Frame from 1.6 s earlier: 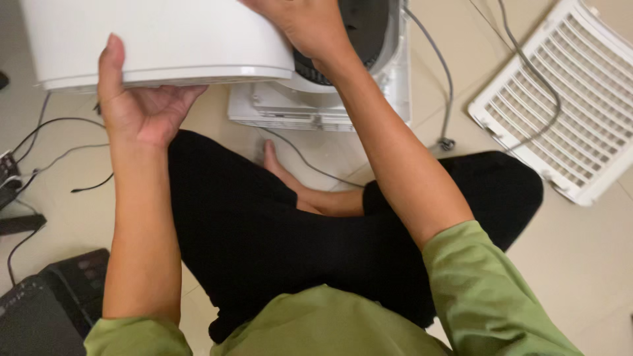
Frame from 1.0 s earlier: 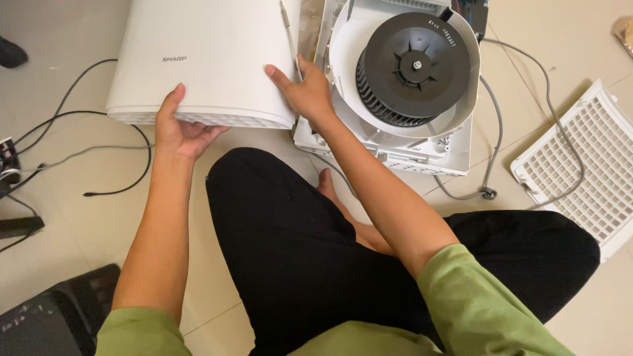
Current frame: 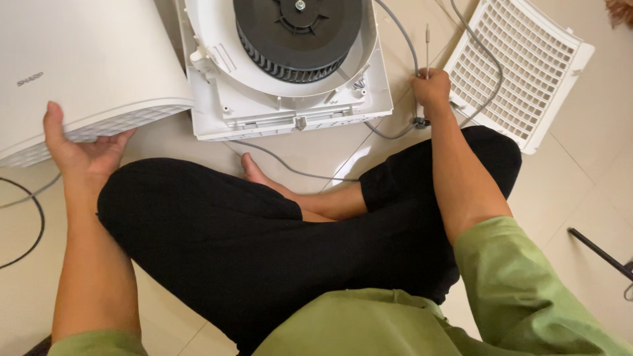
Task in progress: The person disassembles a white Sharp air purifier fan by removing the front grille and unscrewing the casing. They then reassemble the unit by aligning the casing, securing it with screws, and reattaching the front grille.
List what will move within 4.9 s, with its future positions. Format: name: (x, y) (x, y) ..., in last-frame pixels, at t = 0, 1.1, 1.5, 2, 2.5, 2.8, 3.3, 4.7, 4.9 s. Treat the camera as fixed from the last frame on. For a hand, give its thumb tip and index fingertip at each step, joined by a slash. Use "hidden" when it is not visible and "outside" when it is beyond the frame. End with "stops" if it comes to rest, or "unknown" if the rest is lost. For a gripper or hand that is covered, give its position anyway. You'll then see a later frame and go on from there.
white Sharp purifier casing: (84, 67) (78, 107) stops
yellow and black screwdriver: (427, 77) (417, 88) (415, 87) (396, 83) (375, 90) (348, 103) (336, 116) (353, 95) (352, 94)
grey power cord: (410, 127) (372, 141) (372, 133) (345, 121) (316, 124) (314, 128) (316, 142) (298, 124) (303, 127)
left hand: (52, 108)/(78, 107) (377, 158)/(369, 131) (369, 143)/(371, 142) (331, 133)/(333, 136) (309, 132)/(293, 133) (310, 129)/(293, 140) (326, 149)/(312, 140) (293, 132)/(294, 125) (298, 137)/(296, 127)
right hand: (412, 77)/(415, 75) (404, 73)/(404, 80) (409, 71)/(407, 78) (378, 87)/(385, 94) (352, 111)/(371, 101) (333, 117)/(338, 106) (336, 127)/(338, 119) (345, 114)/(351, 100) (345, 115)/(348, 102)

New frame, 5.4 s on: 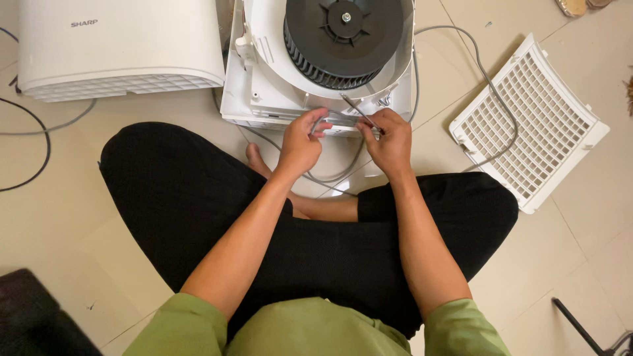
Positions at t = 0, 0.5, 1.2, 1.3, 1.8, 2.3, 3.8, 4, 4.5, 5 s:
yellow and black screwdriver: (368, 120) (335, 110) (341, 112) (351, 115) (366, 125) (379, 112) (370, 102) (366, 102) (375, 99) (350, 101)
grey power cord: (324, 119) (319, 119) (323, 120) (325, 119) (348, 112) (349, 110) (347, 103) stops
left hand: (313, 140)/(327, 111) (325, 125)/(321, 110) (320, 132)/(315, 107) (323, 126)/(317, 104) (343, 115)/(342, 97) (342, 119)/(344, 101) (341, 111)/(340, 101) (340, 111)/(340, 100) stops
right hand: (360, 125)/(363, 119) (329, 118)/(328, 106) (331, 122)/(337, 114) (332, 130)/(340, 123) (348, 134)/(353, 130) (360, 116)/(362, 121) (347, 110)/(354, 97) (346, 109)/(353, 95) (348, 109)/(354, 103) (344, 106)/(348, 102)

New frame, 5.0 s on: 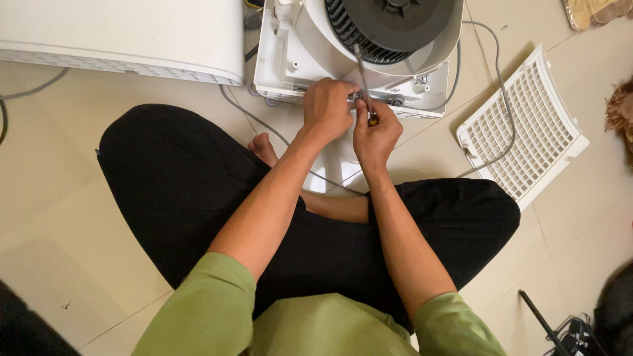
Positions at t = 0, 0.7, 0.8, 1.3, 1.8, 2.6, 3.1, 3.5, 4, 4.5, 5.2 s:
yellow and black screwdriver: (368, 97) (378, 101) (372, 103) (358, 114) (358, 115) (356, 113) (360, 108) (365, 105) (373, 101) (441, 132) (419, 146)
left hand: (352, 104)/(356, 89) (350, 105)/(355, 91) (350, 103)/(356, 90) (350, 101)/(357, 88) (351, 100)/(357, 86) (360, 85)/(354, 91) (360, 90)/(356, 90) (352, 103)/(356, 91) (352, 105)/(357, 92) (356, 108)/(358, 93) (363, 105)/(357, 95)
right hand: (361, 101)/(365, 97) (363, 100)/(360, 108) (362, 102)/(362, 111) (361, 103)/(365, 110) (359, 102)/(362, 111) (357, 105)/(360, 112) (358, 105)/(363, 111) (360, 109)/(364, 109) (365, 107)/(368, 108) (440, 129)/(437, 128) (367, 105)/(363, 113)

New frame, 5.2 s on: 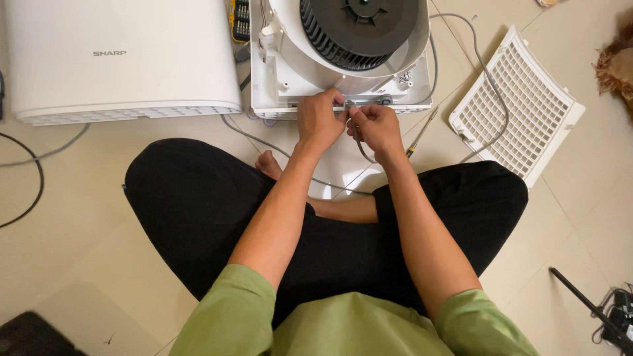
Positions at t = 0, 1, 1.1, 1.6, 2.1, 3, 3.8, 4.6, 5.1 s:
left hand: (350, 110)/(342, 103) (348, 108)/(343, 98) (347, 108)/(344, 98) (345, 110)/(344, 97) (346, 111)/(344, 97) (337, 113)/(344, 95) (334, 114)/(343, 100) (338, 110)/(333, 103) (333, 112)/(328, 107)
right hand: (353, 109)/(351, 118) (348, 105)/(352, 105) (348, 106)/(352, 104) (346, 106)/(351, 102) (347, 105)/(348, 101) (349, 112)/(349, 108) (341, 120)/(342, 115) (355, 112)/(353, 104) (338, 107)/(341, 97)

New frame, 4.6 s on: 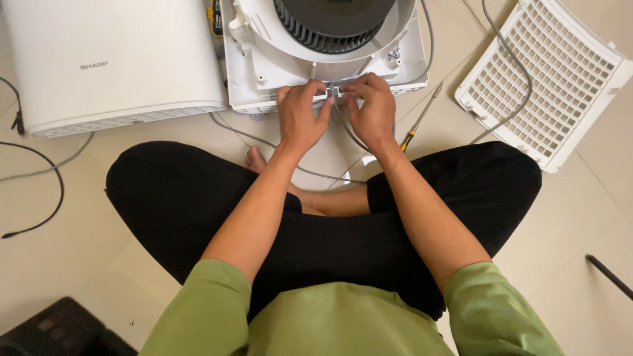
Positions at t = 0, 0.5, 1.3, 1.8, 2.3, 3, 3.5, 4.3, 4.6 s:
white Sharp purifier casing: (117, 61) (117, 61) (117, 61) (117, 61) (117, 61) (117, 61) (117, 61) (69, 21) (62, 13)
grey power cord: (335, 94) (333, 91) (336, 93) (338, 100) (338, 98) (329, 100) (319, 109) (340, 103) (340, 103)
left hand: (330, 99)/(324, 92) (326, 101)/(320, 96) (322, 102)/(326, 97) (324, 109)/(326, 103) (333, 108)/(330, 88) (330, 105)/(328, 92) (320, 115)/(321, 98) outside outside
right hand: (349, 98)/(345, 90) (330, 95)/(333, 84) (340, 94)/(339, 84) (344, 111)/(345, 93) (372, 116)/(375, 115) (341, 137)/(347, 132) (332, 148)/(337, 131) (155, 57)/(202, 37) (145, 65)/(193, 35)

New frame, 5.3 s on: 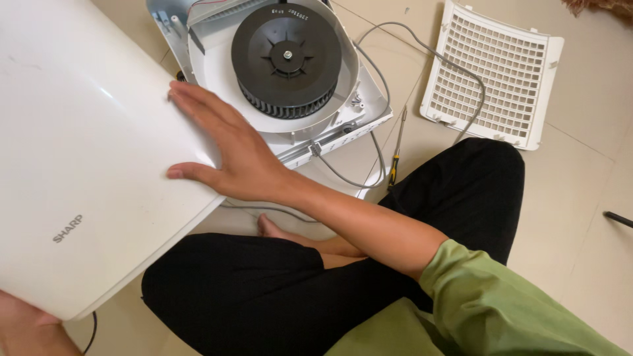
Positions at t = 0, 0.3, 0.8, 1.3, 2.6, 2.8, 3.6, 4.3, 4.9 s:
white Sharp purifier casing: (84, 158) (161, 131) (186, 98) (195, 95) (159, 115) (135, 136) (140, 111) (242, 85) (262, 71)
grey power cord: (315, 149) (315, 149) (299, 158) (299, 155) (304, 160) (305, 161) (307, 160) (332, 174) (332, 174)
left hand: outside/(34, 237) outside/(47, 195) (101, 211)/(126, 156) (117, 194)/(146, 138) (106, 225)/(125, 174) (106, 227)/(124, 179) (95, 222)/(116, 176) (164, 176)/(197, 164) (208, 138)/(202, 149)
right hand: (170, 184)/(171, 95) (298, 143)/(302, 78) (387, 83)/(388, 72) (388, 100)/(373, 84) (379, 95)/(385, 96) (378, 81)/(385, 88) (384, 79)/(377, 59) (368, 97)/(365, 74) (367, 107)/(376, 90)

